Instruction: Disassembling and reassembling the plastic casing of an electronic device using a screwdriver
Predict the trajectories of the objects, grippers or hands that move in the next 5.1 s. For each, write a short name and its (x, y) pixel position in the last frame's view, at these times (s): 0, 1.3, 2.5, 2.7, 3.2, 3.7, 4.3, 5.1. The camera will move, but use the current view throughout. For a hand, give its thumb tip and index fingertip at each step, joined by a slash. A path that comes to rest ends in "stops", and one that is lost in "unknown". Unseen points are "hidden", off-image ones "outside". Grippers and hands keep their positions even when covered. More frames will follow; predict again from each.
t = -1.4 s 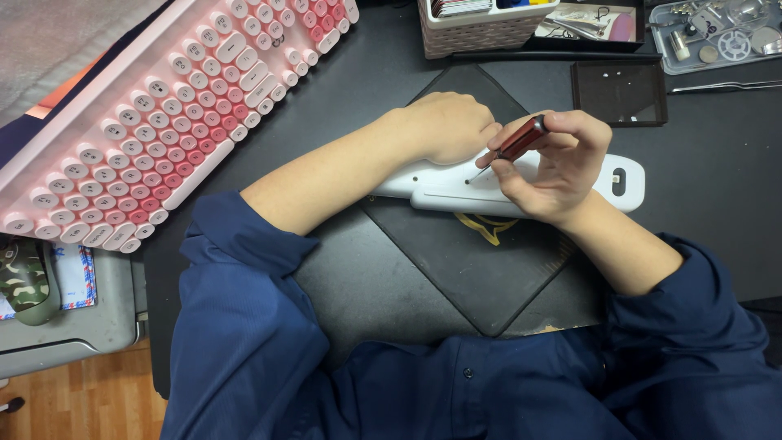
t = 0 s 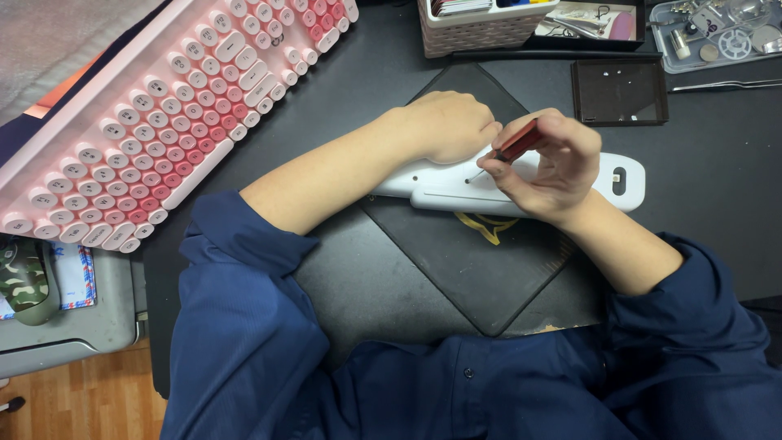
right hand: (494, 162)/(547, 115) (496, 157)/(556, 110) (496, 151)/(557, 97) (506, 156)/(551, 107) (496, 156)/(555, 95) (509, 166)/(549, 99) (491, 160)/(557, 95) (499, 160)/(540, 105)

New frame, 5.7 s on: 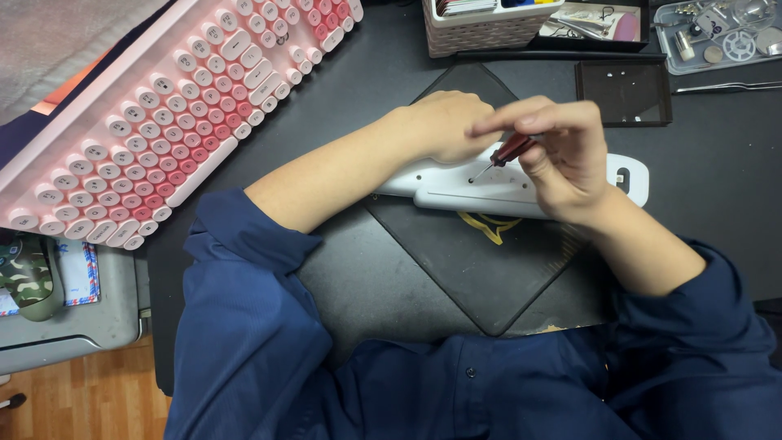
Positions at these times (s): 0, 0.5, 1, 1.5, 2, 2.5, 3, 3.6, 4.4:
red-handled screwdriver: (508, 152) (513, 155) (515, 151) (519, 147) (698, 32) (635, 84) (618, 91) (622, 85) (547, 169)
right hand: (525, 150)/(524, 119) (520, 155)/(529, 139) (521, 151)/(534, 129) (530, 149)/(539, 120) (732, 20)/outside (603, 114)/(608, 109) (589, 118)/(596, 116) (605, 106)/(602, 103) (551, 181)/(555, 181)

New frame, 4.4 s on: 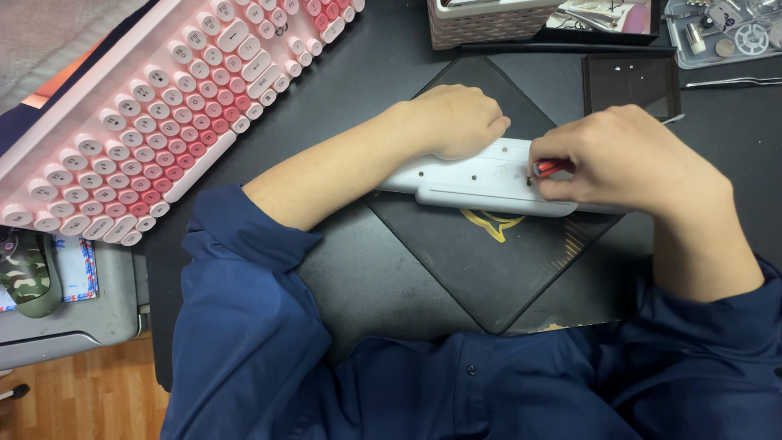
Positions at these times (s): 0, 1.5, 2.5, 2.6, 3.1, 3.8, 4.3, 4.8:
red-handled screwdriver: (553, 166) (580, 139) (565, 135) (564, 135) (559, 135) (549, 139) stops
white plastic electronic device: (507, 174) (469, 174) stops
left hand: (508, 120)/(476, 142) (555, 137)/(542, 135) (551, 141)/(529, 144) (554, 143)/(532, 149) (527, 147)/(526, 145) (548, 154)/(527, 150) (543, 147)/(527, 153) (536, 156)/(529, 147)
right hand: (557, 178)/(561, 179) (590, 151)/(539, 149) (592, 143)/(577, 99) (585, 145)/(575, 99) (536, 150)/(598, 90) (523, 153)/(586, 101) (548, 155)/(591, 101) (520, 149)/(584, 101)

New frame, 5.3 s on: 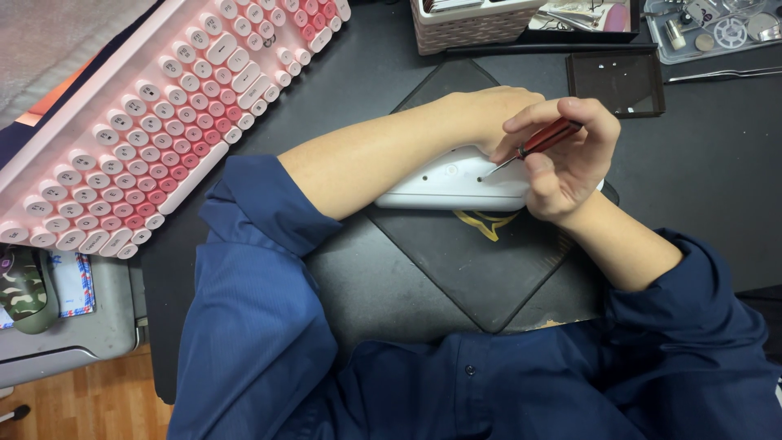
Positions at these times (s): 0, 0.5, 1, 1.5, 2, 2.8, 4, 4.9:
red-handled screwdriver: (536, 143) (532, 138) (534, 147) (532, 141) (529, 129) (532, 146) stops
left hand: (533, 148)/(519, 147) (527, 153)/(511, 148) (534, 154)/(518, 150) (524, 157)/(510, 155) (525, 162)/(507, 159) (525, 156)/(518, 150) (508, 152)/(508, 146) (508, 155)/(510, 145)
right hand: (534, 156)/(570, 104) (520, 149)/(566, 94) (509, 151)/(559, 112) (535, 155)/(561, 109) (521, 145)/(558, 85) (506, 157)/(560, 106) (498, 145)/(563, 110) (527, 150)/(566, 127)

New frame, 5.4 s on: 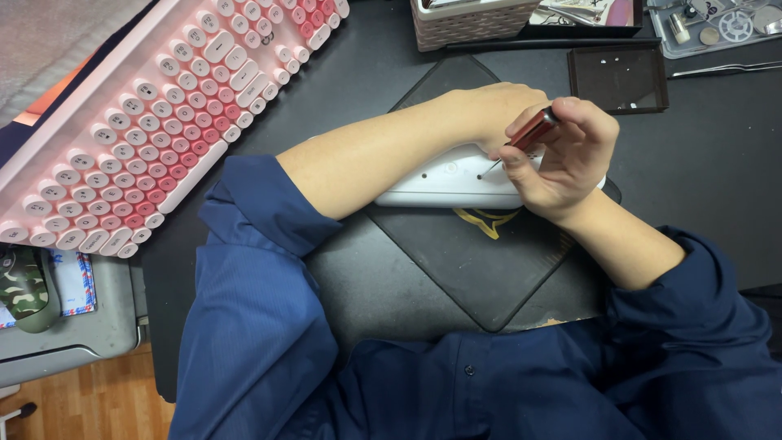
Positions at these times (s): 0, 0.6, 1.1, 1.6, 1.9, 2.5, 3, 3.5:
red-handled screwdriver: (524, 138) (533, 146) (525, 142) (538, 150) (535, 149) (531, 151) (527, 145) (528, 140)
left hand: (518, 148)/(511, 142) (505, 154)/(499, 150) (502, 149)/(519, 147) (547, 148)/(521, 147) (507, 147)/(522, 155) (533, 149)/(522, 145) (504, 150)/(506, 164) (505, 144)/(521, 136)
right hand: (505, 149)/(555, 113) (517, 160)/(569, 128) (515, 150)/(561, 120) (508, 153)/(573, 136) (547, 155)/(568, 136) (502, 156)/(565, 131) (535, 147)/(560, 117) (513, 142)/(563, 116)

